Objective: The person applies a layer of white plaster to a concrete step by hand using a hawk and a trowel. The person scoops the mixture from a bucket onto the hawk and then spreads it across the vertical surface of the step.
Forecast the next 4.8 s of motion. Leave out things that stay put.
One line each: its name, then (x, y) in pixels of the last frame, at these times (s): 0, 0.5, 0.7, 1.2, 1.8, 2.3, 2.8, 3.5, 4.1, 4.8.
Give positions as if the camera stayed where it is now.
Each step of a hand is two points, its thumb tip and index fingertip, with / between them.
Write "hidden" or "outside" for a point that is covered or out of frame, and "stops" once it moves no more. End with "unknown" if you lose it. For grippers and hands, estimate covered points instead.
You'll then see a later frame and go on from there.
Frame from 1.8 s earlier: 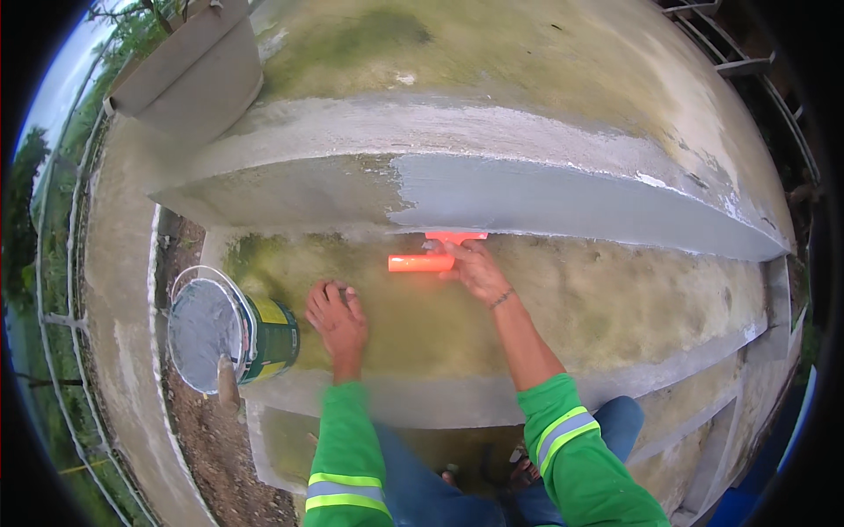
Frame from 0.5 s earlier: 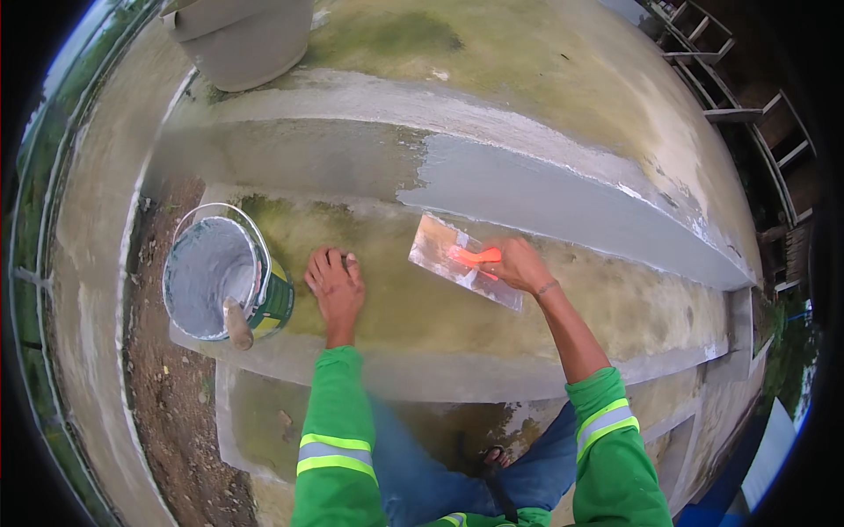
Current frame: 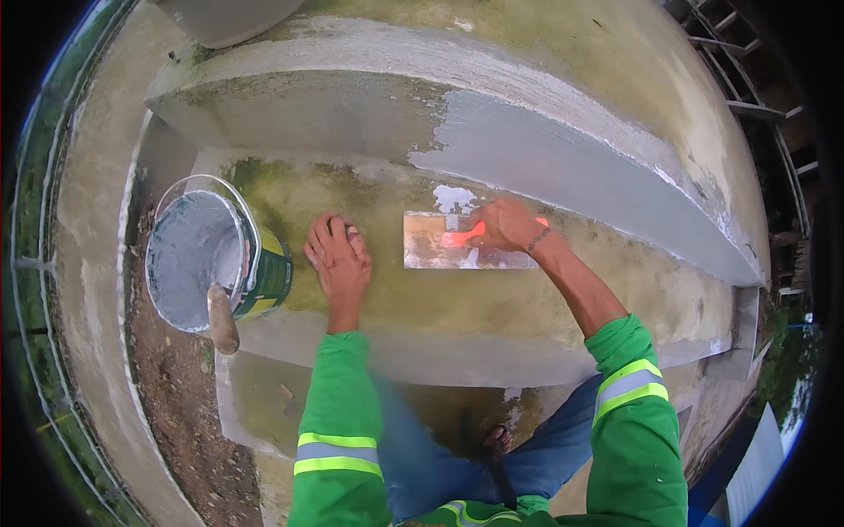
flat steel trowel with orange handle: (470, 240) (470, 205) (466, 204) (499, 232) (531, 252) (509, 231) (496, 234) (461, 201) (457, 201) (477, 238)
right hand: (472, 248)/(477, 229) (468, 210)/(476, 194) (467, 215)/(471, 197) (502, 241)/(507, 226) (534, 251)/(547, 249) (508, 244)/(523, 230) (496, 241)/(505, 224) (458, 207)/(469, 191) (452, 206)/(461, 188) (475, 243)/(482, 224)

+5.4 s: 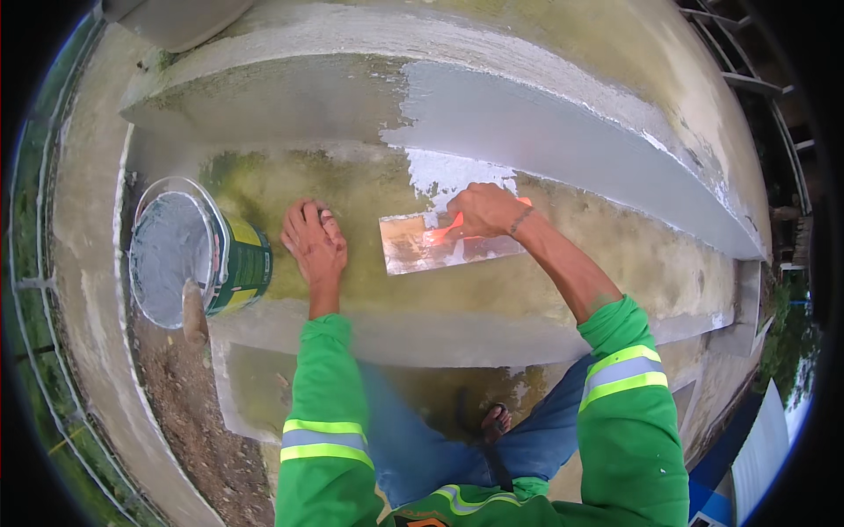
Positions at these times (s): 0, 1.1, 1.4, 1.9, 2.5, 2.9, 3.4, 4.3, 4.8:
flat steel trowel with orange handle: (451, 235) (442, 220) (481, 210) (481, 194) (470, 217) (478, 198) (507, 201) (492, 245) (457, 186)
right hand: (455, 238)/(462, 218) (448, 221)/(468, 210) (481, 231)/(492, 212) (481, 202)/(493, 188) (478, 224)/(486, 206) (480, 205)/(487, 191) (509, 208)/(516, 188) (491, 255)/(502, 237) (456, 191)/(465, 174)

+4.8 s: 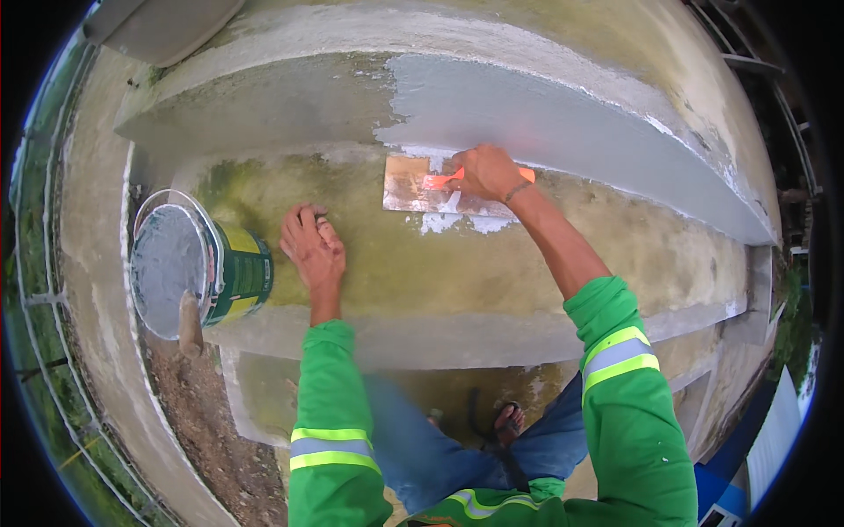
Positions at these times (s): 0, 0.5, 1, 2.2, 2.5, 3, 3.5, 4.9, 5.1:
flat steel trowel with orange handle: (451, 184) (437, 198) (462, 192) (443, 150) (481, 73) (506, 184) (494, 169) (405, 153) (415, 142)
right hand: (450, 190)/(459, 171) (456, 206)/(466, 192) (471, 199)/(462, 186) (448, 151)/(438, 148) (492, 81)/(470, 79) (508, 184)/(501, 177) (497, 171)/(487, 161) (404, 156)/(393, 158) (414, 142)/(404, 140)

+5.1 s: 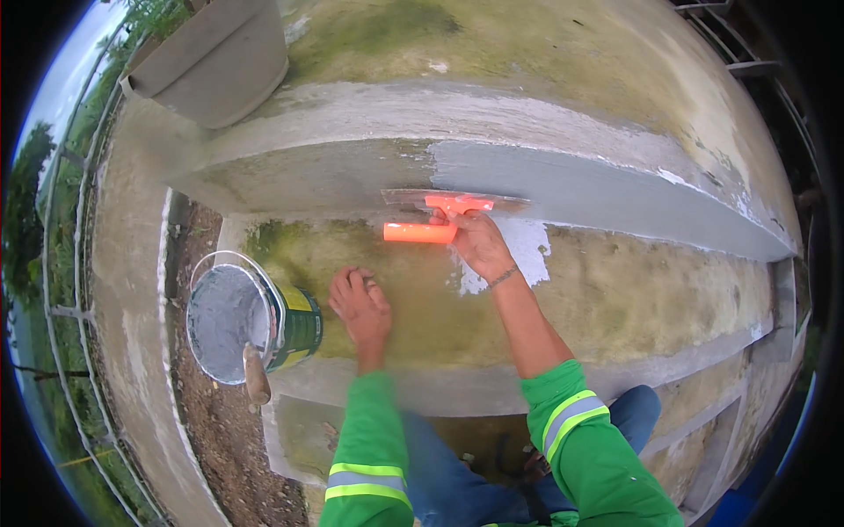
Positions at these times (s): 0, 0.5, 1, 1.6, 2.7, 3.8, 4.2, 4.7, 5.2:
flat steel trowel with orange handle: (451, 209) (537, 199) (661, 347) (607, 336) (547, 305) (557, 300) (529, 304) (559, 271) (547, 259)
right hand: (451, 210)/(441, 207) (559, 200)/(538, 196) (667, 365)/(674, 333) (608, 336)/(603, 333) (551, 312)/(552, 295) (567, 308)/(576, 299) (530, 305)/(539, 295) (561, 275)/(568, 259) (552, 262)/(558, 247)

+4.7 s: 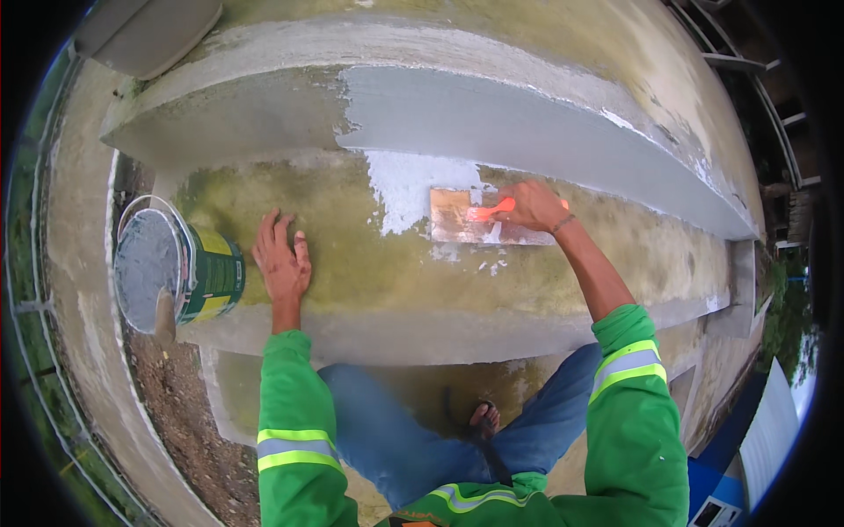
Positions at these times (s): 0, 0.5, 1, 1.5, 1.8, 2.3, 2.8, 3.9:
flat steel trowel with orange handle: (493, 215) (480, 203) (475, 219) (460, 201) (441, 185) (447, 202) (473, 275) (466, 240)
right hand: (495, 219)/(504, 204) (485, 205)/(493, 191) (485, 223)/(483, 207) (464, 209)/(470, 192) (442, 187)/(448, 171) (453, 205)/(464, 192) (482, 283)/(485, 267) (472, 235)/(485, 233)

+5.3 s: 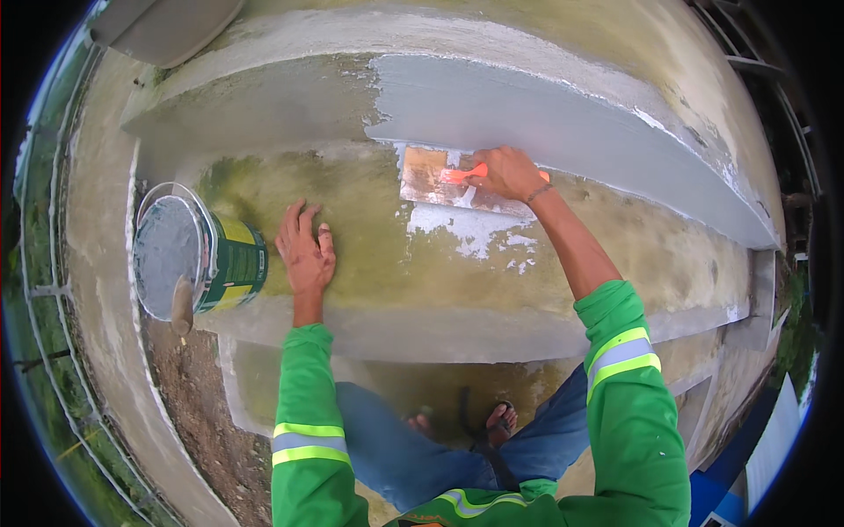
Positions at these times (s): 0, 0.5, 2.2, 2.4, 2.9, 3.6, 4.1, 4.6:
flat steel trowel with orange handle: (467, 180) (487, 282) outside (649, 492) outside hidden hidden hidden
left hand: (322, 229)/(317, 208) (332, 227)/(323, 209) outside outside outside unknown
right hand: (468, 184)/(477, 167) (498, 287)/(497, 269) outside (655, 497)/(660, 488) outside unknown

